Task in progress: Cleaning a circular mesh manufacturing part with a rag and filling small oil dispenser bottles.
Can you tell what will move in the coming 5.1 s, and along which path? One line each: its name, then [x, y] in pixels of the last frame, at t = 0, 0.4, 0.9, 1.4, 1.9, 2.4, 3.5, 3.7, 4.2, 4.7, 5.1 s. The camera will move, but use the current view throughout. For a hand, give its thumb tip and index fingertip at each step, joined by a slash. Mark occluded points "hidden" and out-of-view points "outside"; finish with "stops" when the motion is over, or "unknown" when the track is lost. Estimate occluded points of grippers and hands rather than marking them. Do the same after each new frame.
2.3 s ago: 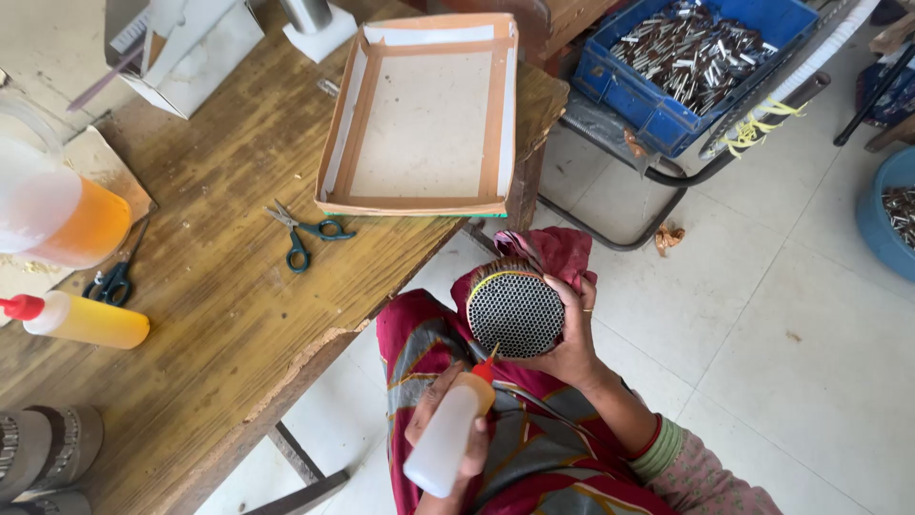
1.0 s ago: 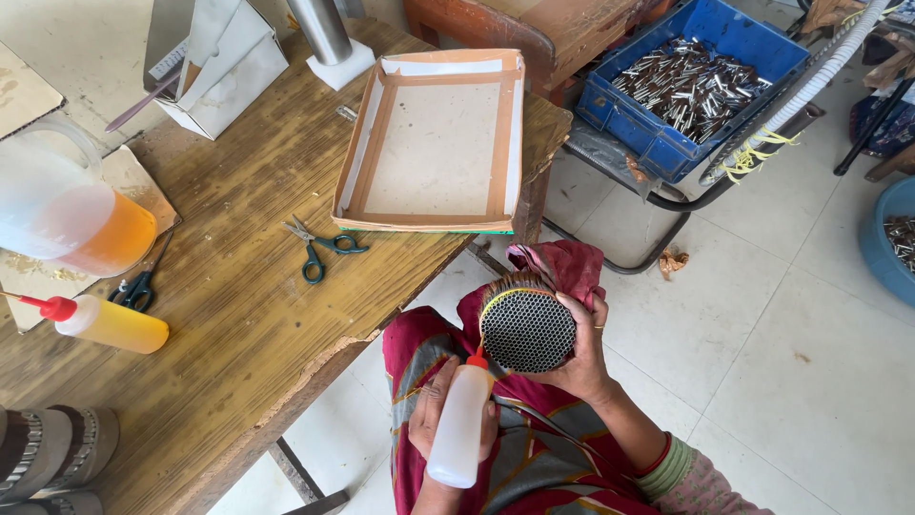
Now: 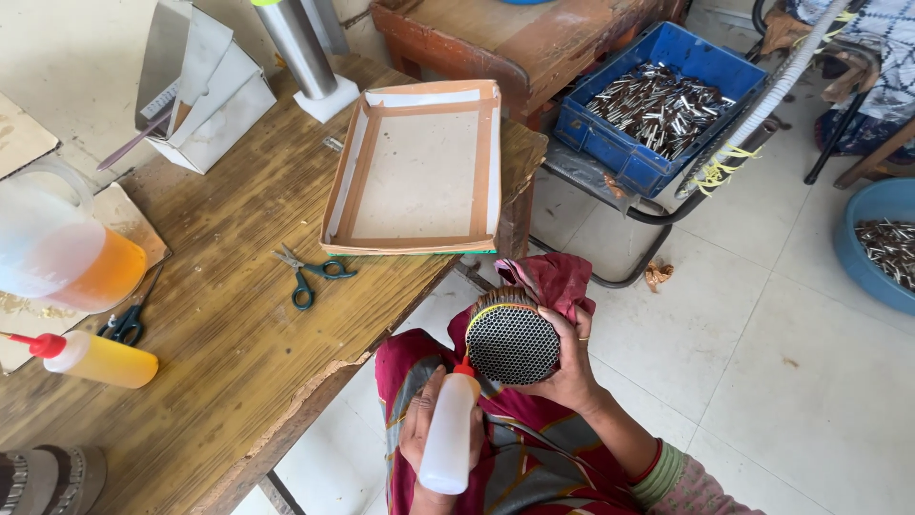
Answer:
round mesh-faced bundle of metal tubes: [512, 340] [535, 322] [551, 315] [549, 316] [515, 349] [510, 351] [523, 332] [532, 327] [524, 332] [518, 335] [535, 322]
nearly empty red-capped squeeze bottle: [450, 429] [404, 418] [400, 413] [402, 413] [444, 422] [455, 425] [398, 431] [402, 432] [477, 451] [496, 448] [440, 434]
maroon rag: [555, 278] [578, 267] [601, 262] [597, 262] [558, 287] [556, 290] [566, 282] [573, 278] [571, 283] [571, 284] [587, 273]
left hand: [475, 401]/[446, 374] [420, 406]/[424, 381] [404, 402]/[430, 375] [410, 404]/[430, 375] [475, 399]/[452, 367] [482, 397]/[447, 367] [414, 418]/[414, 394] [419, 422]/[427, 392] [512, 432]/[485, 394] [520, 425]/[495, 395] [464, 428]/[452, 387]
right hand: [504, 383]/[546, 311] [519, 364]/[575, 293] [531, 355]/[595, 288] [530, 359]/[592, 290] [510, 392]/[545, 321] [507, 397]/[538, 327] [511, 372]/[560, 304] [514, 366]/[571, 299] [510, 374]/[562, 307] [508, 377]/[554, 310] [517, 359]/[580, 296]

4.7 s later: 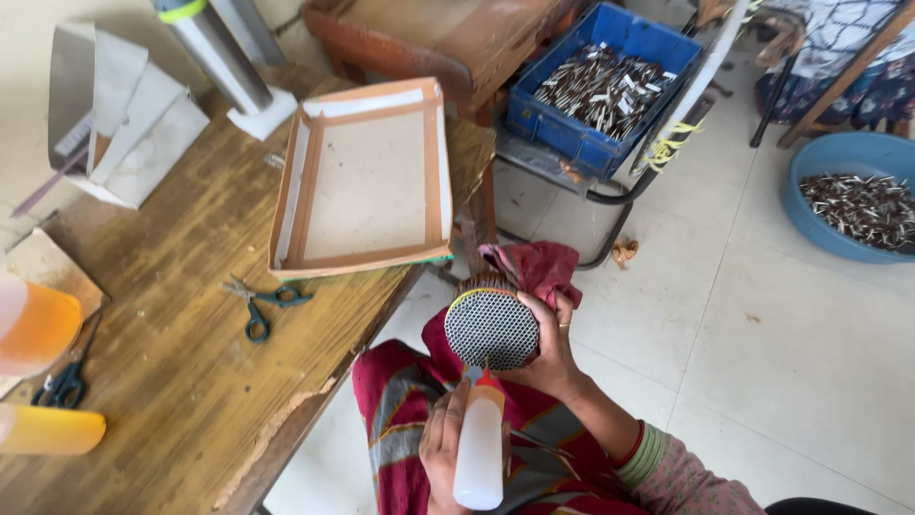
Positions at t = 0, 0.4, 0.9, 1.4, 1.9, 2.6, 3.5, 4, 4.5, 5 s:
round mesh-faced bundle of metal tubes: [492, 326] [507, 311] [509, 313] [488, 329] [481, 334] [479, 339] [498, 321] [494, 329] [490, 330] [507, 315]
nearly empty red-capped squeeze bottle: [480, 443] [423, 437] [416, 433] [486, 432] [500, 436] [513, 448] [443, 448] [490, 447] [492, 453] [388, 413]
maroon rag: [539, 267] [552, 255] [557, 257] [544, 272] [539, 276] [525, 278] [534, 266] [541, 271] [542, 272] [548, 262]
left hand: [502, 417]/[474, 390] [446, 427]/[432, 387] [432, 424]/[434, 394] [519, 413]/[485, 367] [527, 409]/[492, 372] [537, 418]/[501, 381] [476, 434]/[449, 390] [520, 425]/[488, 389] [518, 426]/[488, 395] [379, 412]/[428, 379]
right hand: [488, 369]/[524, 297] [493, 350]/[548, 279] [496, 355]/[548, 285] [491, 366]/[521, 303] [496, 364]/[512, 313] [494, 363]/[510, 307] [492, 370]/[533, 289] [491, 377]/[526, 301] [490, 377]/[526, 304] [495, 357]/[542, 282]

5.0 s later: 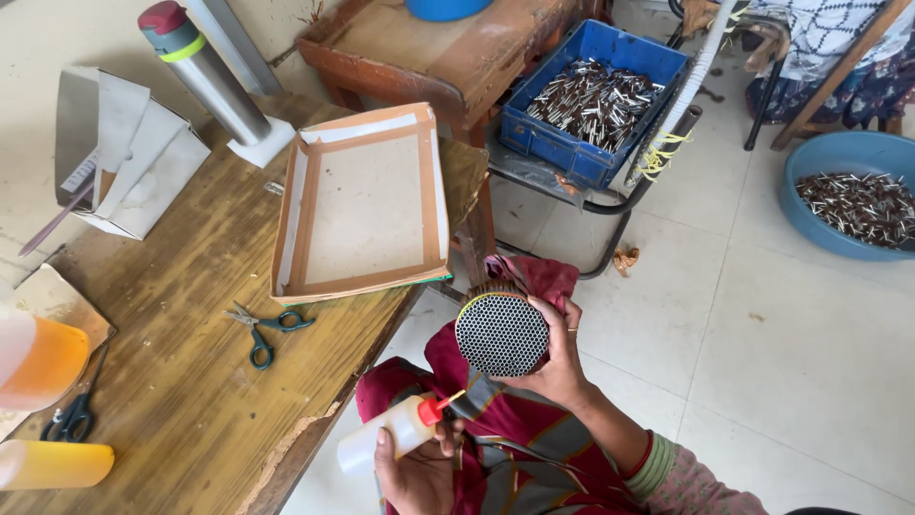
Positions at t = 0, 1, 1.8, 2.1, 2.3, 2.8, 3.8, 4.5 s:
round mesh-faced bundle of metal tubes: [502, 332] [504, 295] [505, 292] [503, 293] [500, 295] [527, 268] [540, 262] [534, 266]
nearly empty red-capped squeeze bottle: [387, 435] [457, 366] [468, 366] [477, 361] [480, 359] [413, 350] [416, 341] [432, 340]
maroon rag: [540, 278] [552, 239] [554, 238] [555, 239] [552, 241] [575, 221] [589, 215] [584, 215]
left hand: [378, 434]/[426, 399] [491, 347]/[465, 313] [500, 344]/[465, 310] [506, 339]/[474, 303] [507, 336]/[476, 304] [418, 339]/[447, 323] [422, 332]/[453, 322] [462, 323]/[445, 292]
right hand: [493, 374]/[535, 298] [497, 338]/[539, 269] [496, 335]/[538, 266] [497, 339]/[537, 270] [496, 337]/[535, 270] [508, 310]/[571, 243] [516, 302]/[586, 237] [514, 306]/[579, 239]

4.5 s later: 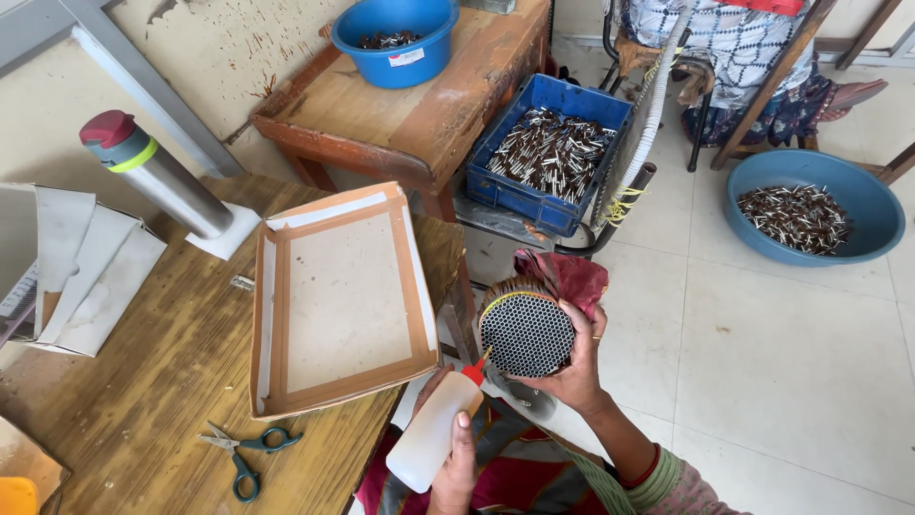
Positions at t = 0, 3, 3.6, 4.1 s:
nearly empty red-capped squeeze bottle: [435, 429] outside outside outside
maroon rag: [569, 278] [371, 258] outside outside
left hand: [464, 409]/[441, 372] outside outside outside
right hand: [510, 374]/[567, 303] [365, 266]/[334, 248] outside outside

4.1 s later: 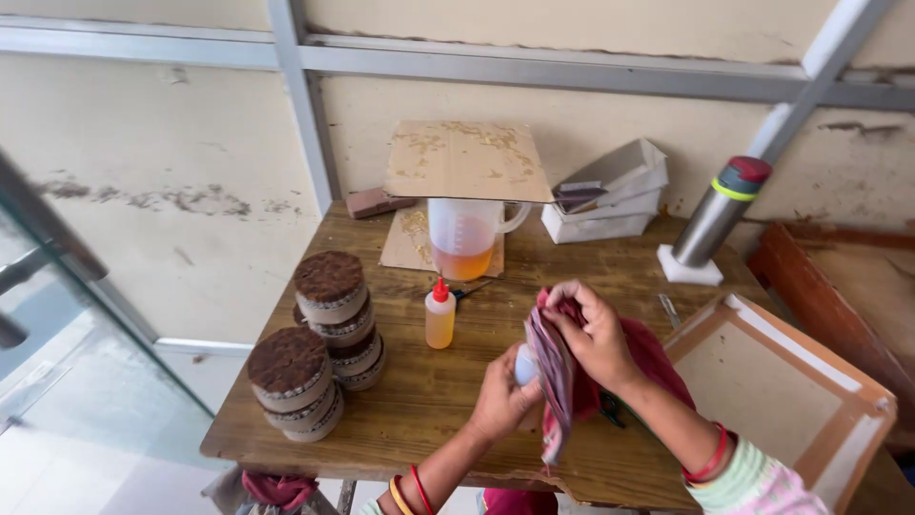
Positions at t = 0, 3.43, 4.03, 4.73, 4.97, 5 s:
nearly empty red-capped squeeze bottle: [526, 368] [549, 496] [493, 379] stops
stained cardboard lid sheet: [466, 160] [466, 160] [466, 160] [448, 171] stops
left hand: [549, 383]/[544, 354] outside [439, 316]/[427, 306] [423, 214]/[424, 193] [419, 203]/[417, 189] [418, 202]/[416, 190]
right hand: [551, 309]/[555, 303] outside/[626, 513] [553, 271]/[550, 247] [526, 191]/[518, 198] [534, 198]/[515, 198] [535, 198]/[516, 198]

